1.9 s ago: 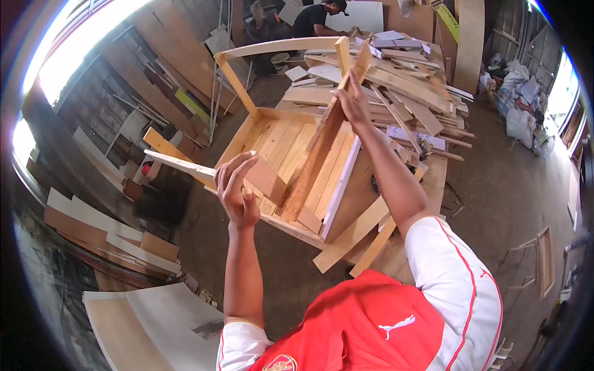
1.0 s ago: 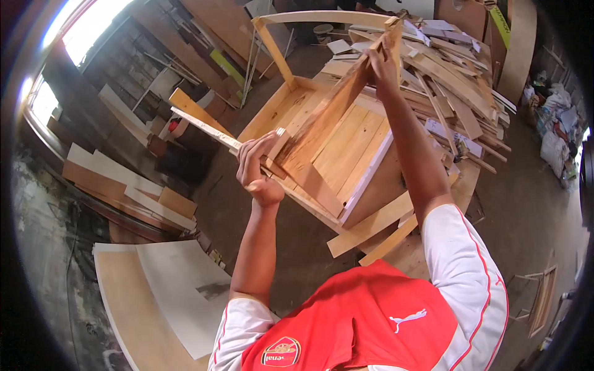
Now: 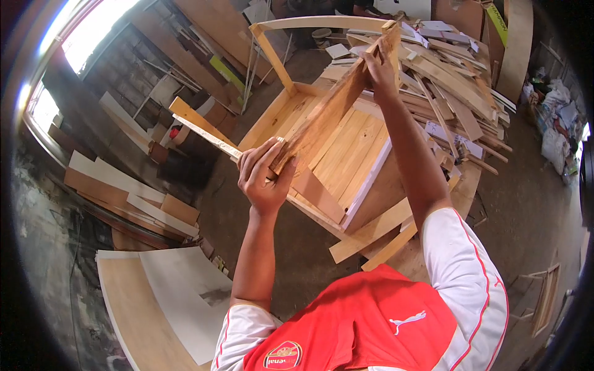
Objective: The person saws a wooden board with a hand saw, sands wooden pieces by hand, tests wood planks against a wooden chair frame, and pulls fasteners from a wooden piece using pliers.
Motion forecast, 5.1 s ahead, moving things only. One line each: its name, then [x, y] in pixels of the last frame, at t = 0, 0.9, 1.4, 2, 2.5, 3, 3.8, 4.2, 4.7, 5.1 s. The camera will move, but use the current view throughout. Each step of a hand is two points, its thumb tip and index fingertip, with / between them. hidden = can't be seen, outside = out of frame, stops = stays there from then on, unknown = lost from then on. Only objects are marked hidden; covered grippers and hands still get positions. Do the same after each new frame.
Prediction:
tapered orange-brown wooden plank: [327, 111] [329, 108] [327, 110] [324, 113] [323, 114] [322, 115] [345, 214] [327, 250] [325, 247] [333, 241]
narrow yellowish wooden strip: [399, 241] [399, 241] [399, 241] [399, 241] [399, 241] [399, 241] [399, 241] [399, 241] [415, 223] [419, 208]
left hand: [293, 157]/[279, 143] [290, 156]/[278, 145] [289, 156]/[277, 145] [294, 158]/[269, 145] [290, 156]/[268, 146] [298, 165]/[268, 146] [333, 273]/[312, 237] [306, 263]/[300, 246] [308, 259]/[301, 246] [316, 255]/[309, 243]
right hand: [361, 53]/[378, 43] [358, 53]/[381, 41] [359, 52]/[379, 41] [359, 52]/[379, 41] [357, 51]/[378, 41] [358, 51]/[378, 40] [396, 170]/[411, 164] [388, 223]/[401, 220] [392, 226]/[407, 233] [383, 220]/[397, 223]

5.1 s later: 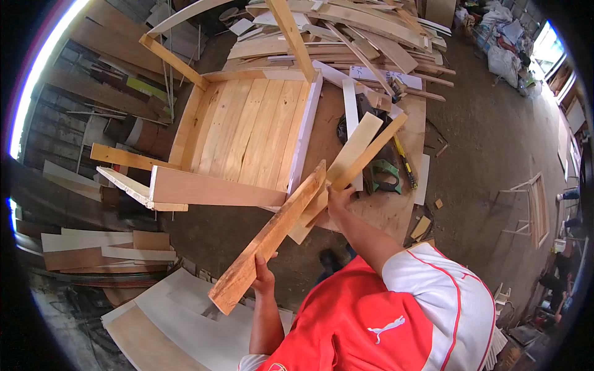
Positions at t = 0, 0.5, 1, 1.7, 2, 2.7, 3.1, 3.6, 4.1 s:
tapered orange-brown wooden plank: [272, 235] [270, 223] [272, 221] [266, 231] [261, 244] [230, 283] [226, 283] [211, 268] [175, 263]
narrow yellowish wooden strip: [360, 164] [345, 112] [335, 132] [355, 122] [356, 131] stops
pale flat wooden plank: [340, 169] [340, 169] [340, 169] [340, 169] [326, 152] [327, 155] [285, 151] [234, 138] [280, 154]
left hand: [258, 256]/[248, 245] [253, 251]/[240, 239] [258, 243]/[238, 233] [260, 249]/[246, 238] [257, 260]/[247, 250] [226, 294]/[214, 287] [221, 285]/[217, 281] [209, 269]/[204, 267] [168, 259]/[171, 256]
right hand: [329, 185]/[346, 184] [330, 156]/[340, 150] [332, 150]/[337, 147] [346, 144]/[350, 136] [325, 168]/[338, 166] [323, 172]/[335, 170] [288, 190]/[304, 167] [272, 171]/[278, 157] [185, 265]/[186, 262]

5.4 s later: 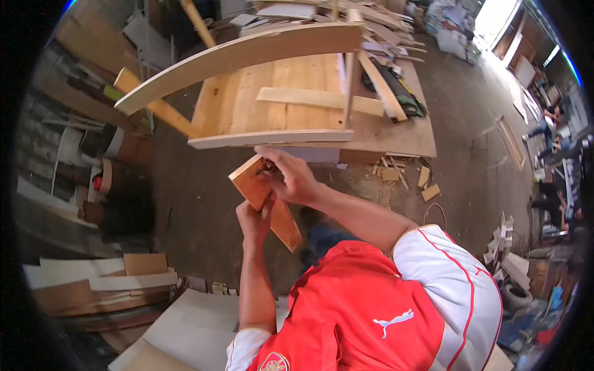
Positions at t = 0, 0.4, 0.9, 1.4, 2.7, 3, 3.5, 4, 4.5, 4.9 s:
tapered orange-brown wooden plank: [269, 204] [376, 149] [401, 115] [394, 109] [389, 152] [396, 152] [407, 145] [405, 149] stops
narrow yellowish wooden strip: [381, 85] [381, 85] [381, 85] [379, 66] [386, 69] stops
dark-handled pliers: hidden hidden hidden [400, 102] [417, 128] [424, 129] [428, 118] [423, 123] [426, 122] [423, 128]
left hand: [271, 195]/[266, 191] [384, 145]/[376, 141] [408, 114]/[400, 112] [400, 104]/[392, 106] [404, 135]/[385, 138] [409, 133]/[392, 136] [414, 126]/[399, 131] [408, 133]/[400, 136] [405, 137]/[397, 138] [411, 134]/[398, 139]
right hand: [264, 174]/[259, 150] [400, 100]/[399, 94] [382, 98]/[381, 97] [403, 94]/[401, 87] [412, 136]/[409, 129] [420, 138]/[415, 133] [424, 122]/[420, 123] [417, 127]/[412, 129] [422, 124]/[414, 126] [419, 132]/[413, 134]

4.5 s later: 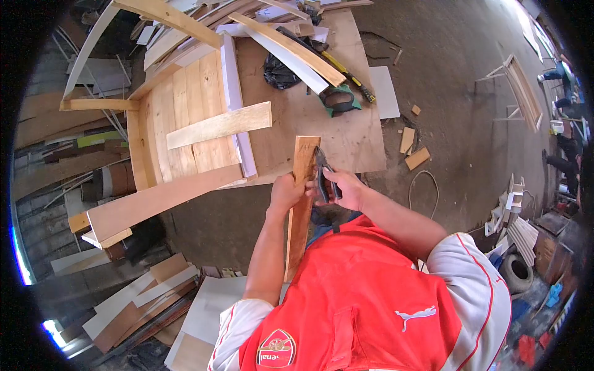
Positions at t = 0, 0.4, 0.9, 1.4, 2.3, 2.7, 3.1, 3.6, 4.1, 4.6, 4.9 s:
tapered orange-brown wooden plank: [300, 206] [301, 205] [301, 191] [327, 171] [323, 171] [325, 167] stops
dark-handled pliers: [324, 173] [331, 169] [340, 168] [377, 153] [376, 153] [378, 146] [382, 144] [396, 154] [389, 150] stops
left hand: [306, 181]/[299, 180] [315, 177]/[302, 179] [319, 174]/[306, 172] [346, 144]/[331, 149] [344, 129]/[330, 126] stops
right hand: [324, 168]/[313, 171] [329, 170]/[323, 170] [337, 164]/[334, 173] [373, 146]/[369, 156] [371, 146]/[368, 152] [371, 146]/[371, 150] [376, 145]/[374, 148] [390, 163]/[390, 165] [384, 154]/[384, 159] [387, 147]/[383, 152] [391, 145]/[386, 149]

